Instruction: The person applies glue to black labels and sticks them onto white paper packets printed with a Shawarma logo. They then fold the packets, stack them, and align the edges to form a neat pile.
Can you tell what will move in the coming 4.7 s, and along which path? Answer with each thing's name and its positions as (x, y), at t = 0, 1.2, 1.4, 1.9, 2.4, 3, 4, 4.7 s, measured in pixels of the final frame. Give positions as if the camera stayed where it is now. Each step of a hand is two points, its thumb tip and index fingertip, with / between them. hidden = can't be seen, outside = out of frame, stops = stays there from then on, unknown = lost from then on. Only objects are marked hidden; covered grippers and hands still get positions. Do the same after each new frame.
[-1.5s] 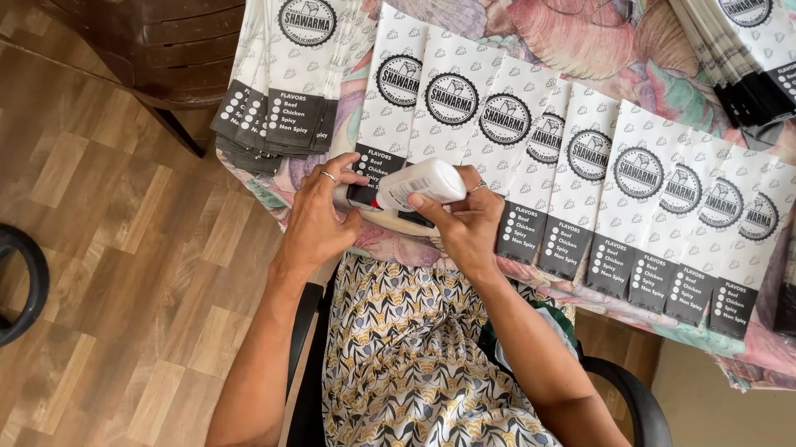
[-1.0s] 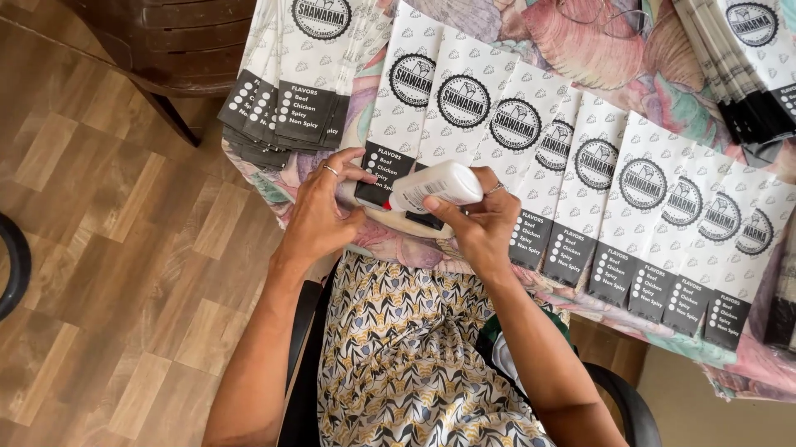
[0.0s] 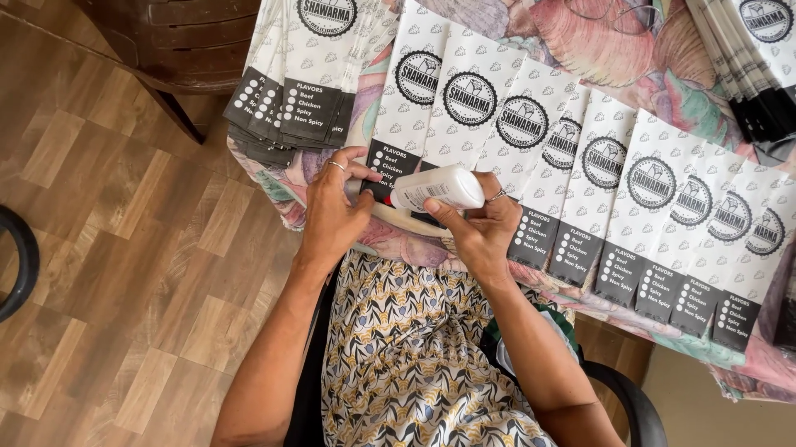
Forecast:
white glue bottle with red tip: (435, 190) (459, 194) (538, 221) (785, 343) outside outside stops
white and black Shawarma packet: (755, 261) (755, 261) (755, 261) (755, 261) (755, 261) (760, 265) (758, 271) (770, 276)
left hand: (367, 196)/(368, 155) (354, 186)/(376, 154) (354, 183)/(377, 155) (412, 177)/(422, 178) (670, 310)/(678, 302) (725, 352)/(747, 342) (717, 336)/(715, 336) (727, 345)/(730, 333)
right hand: (430, 205)/(452, 184) (451, 203)/(474, 185) (551, 224)/(564, 219) outside outside (777, 364)/(786, 344) (761, 348)/(771, 356) (768, 346)/(779, 345)

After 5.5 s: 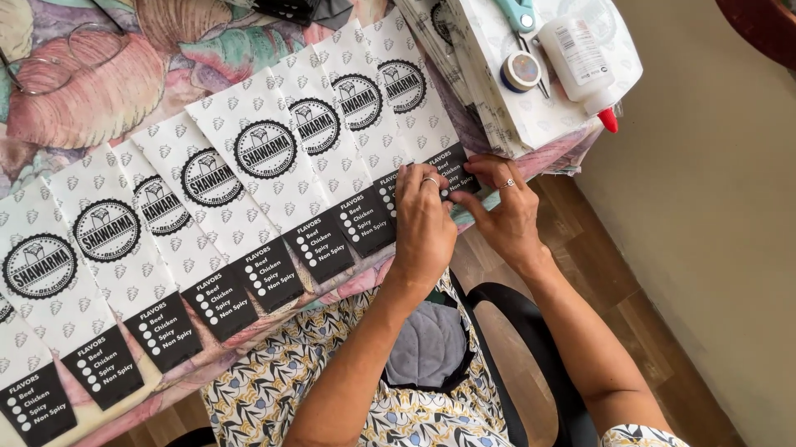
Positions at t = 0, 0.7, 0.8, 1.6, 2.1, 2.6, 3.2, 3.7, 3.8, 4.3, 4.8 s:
white and black Shawarma packet: (376, 134) (374, 135) (376, 137) (378, 138) (377, 137) (377, 138) (382, 113) (394, 107) stops
left hand: (451, 205)/(447, 192) (406, 242)/(403, 224) (410, 240)/(407, 228) (405, 227)/(400, 228) (417, 219)/(403, 220) (402, 227)/(402, 220) (386, 255)/(385, 242) (378, 261)/(375, 252) (379, 261)/(377, 256) (371, 247)/(366, 254) (366, 255)/(357, 246)
right hand: (455, 189)/(468, 171) (429, 224)/(420, 211) (434, 223)/(426, 214) (428, 211)/(438, 209) (418, 206)/(423, 198) (413, 215)/(424, 200) (438, 210)/(408, 201) (396, 247)/(389, 243) (397, 247)/(391, 242) (389, 234)/(397, 239) (387, 227)/(390, 225)

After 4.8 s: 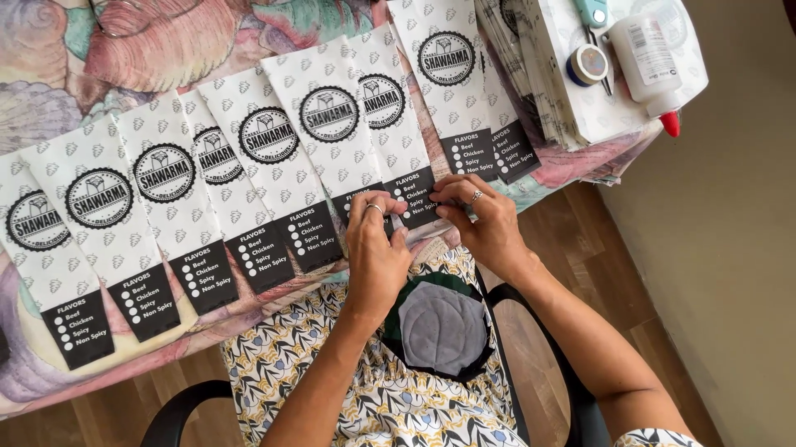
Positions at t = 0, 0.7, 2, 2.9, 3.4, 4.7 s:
white and black Shawarma packet: (338, 144) (338, 144) (347, 145) (348, 145) (347, 147) (349, 123)
white and black Shawarma packet: (393, 133) (393, 132) (395, 117) stops
left hand: (407, 230)/(402, 218) (404, 229)/(407, 217) (376, 250)/(377, 247) (375, 233)/(365, 228) (369, 243)/(368, 231) (336, 276)/(335, 269)
right hand: (434, 203)/(438, 202) (432, 208)/(434, 201) (401, 232)/(399, 235) (395, 220)/(393, 220) (383, 232)/(389, 223) (345, 260)/(343, 262)

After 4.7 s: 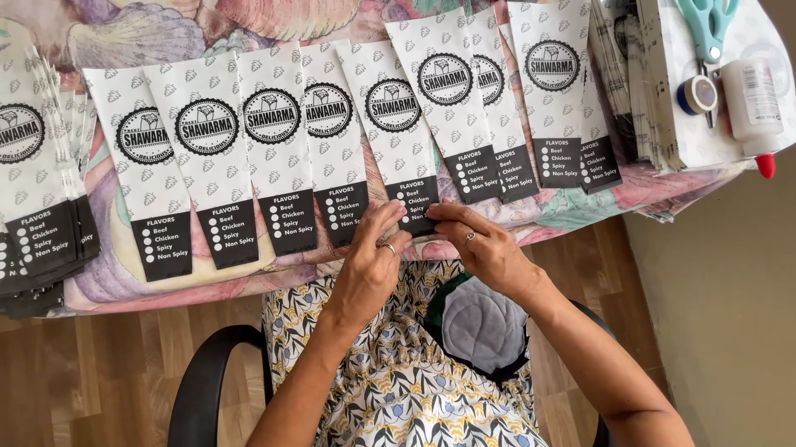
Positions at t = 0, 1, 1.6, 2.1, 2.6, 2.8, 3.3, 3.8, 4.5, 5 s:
left hand: (407, 248)/(408, 241) (400, 232)/(401, 221) (408, 228)/(406, 208) (409, 240)/(417, 218) (351, 256)/(348, 240) (358, 255)/(356, 243) (353, 241)/(349, 244) (341, 239)/(340, 230) (345, 248)/(346, 226) (297, 252)/(290, 233)
right hand: (438, 230)/(434, 231) (434, 215)/(429, 211) (420, 214)/(425, 203) (441, 219)/(412, 208) (370, 243)/(362, 233) (381, 244)/(377, 238) (372, 229)/(374, 233) (371, 223)/(363, 210) (377, 224)/(362, 213) (378, 224)/(353, 210)

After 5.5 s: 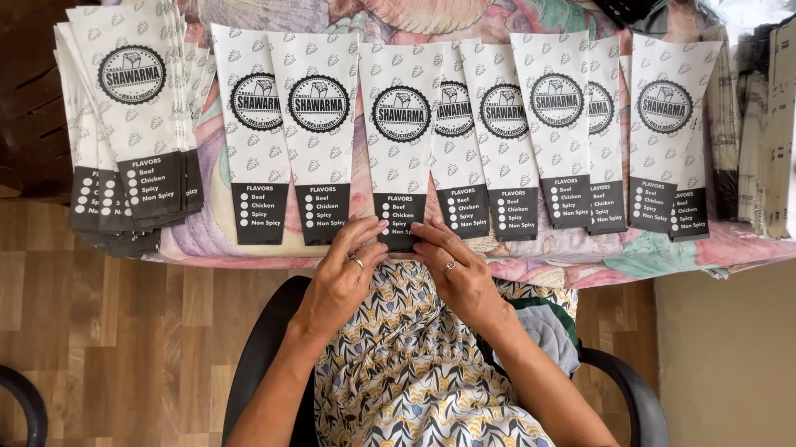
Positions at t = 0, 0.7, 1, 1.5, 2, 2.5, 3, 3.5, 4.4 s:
white and black Shawarma packet: (318, 137) (318, 137) (318, 137) (318, 137) (318, 137) (318, 137) (335, 141) stops
left hand: (386, 256)/(388, 249) (385, 240)/(377, 242) (377, 239)/(375, 238) (381, 240)/(374, 227) (364, 242)/(376, 228) (318, 253)/(312, 232) (327, 249)/(330, 247) (328, 236)/(314, 246) (315, 235)/(298, 213)
right hand: (414, 257)/(412, 251) (409, 239)/(409, 232) (411, 235)/(404, 229) (412, 239)/(403, 229) (411, 238)/(397, 227) (351, 245)/(335, 232) (353, 248)/(354, 248) (353, 238)/(357, 242) (357, 236)/(349, 225)

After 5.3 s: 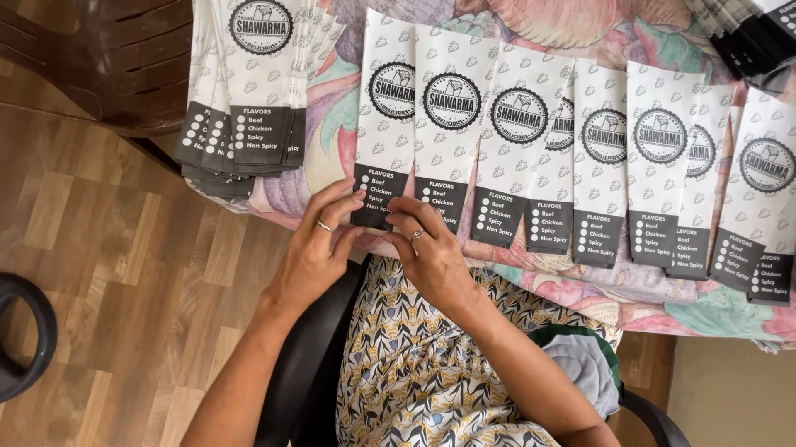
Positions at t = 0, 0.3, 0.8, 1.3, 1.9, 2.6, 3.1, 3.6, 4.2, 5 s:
white and black Shawarma packet: (698, 181) (698, 181) (698, 181) (698, 181) (698, 181) (698, 181) (698, 181) (698, 181) (698, 181) (681, 193)
left hand: (362, 228)/(363, 205) (357, 224)/(357, 223) (359, 211)/(340, 211) (343, 205)/(355, 195) (354, 208)/(337, 187) (348, 208)/(358, 195) (565, 383)/(582, 360) (539, 363)/(541, 362) (618, 337)/(618, 323) (659, 279)/(683, 249)
right hand: (386, 230)/(383, 221) (381, 230)/(383, 230) (389, 218)/(394, 219) (385, 219)/(381, 209) (378, 217)/(381, 207) (396, 219)/(387, 202) (581, 385)/(596, 363) (576, 396)/(584, 392) (707, 341)/(715, 331) (685, 281)/(711, 267)

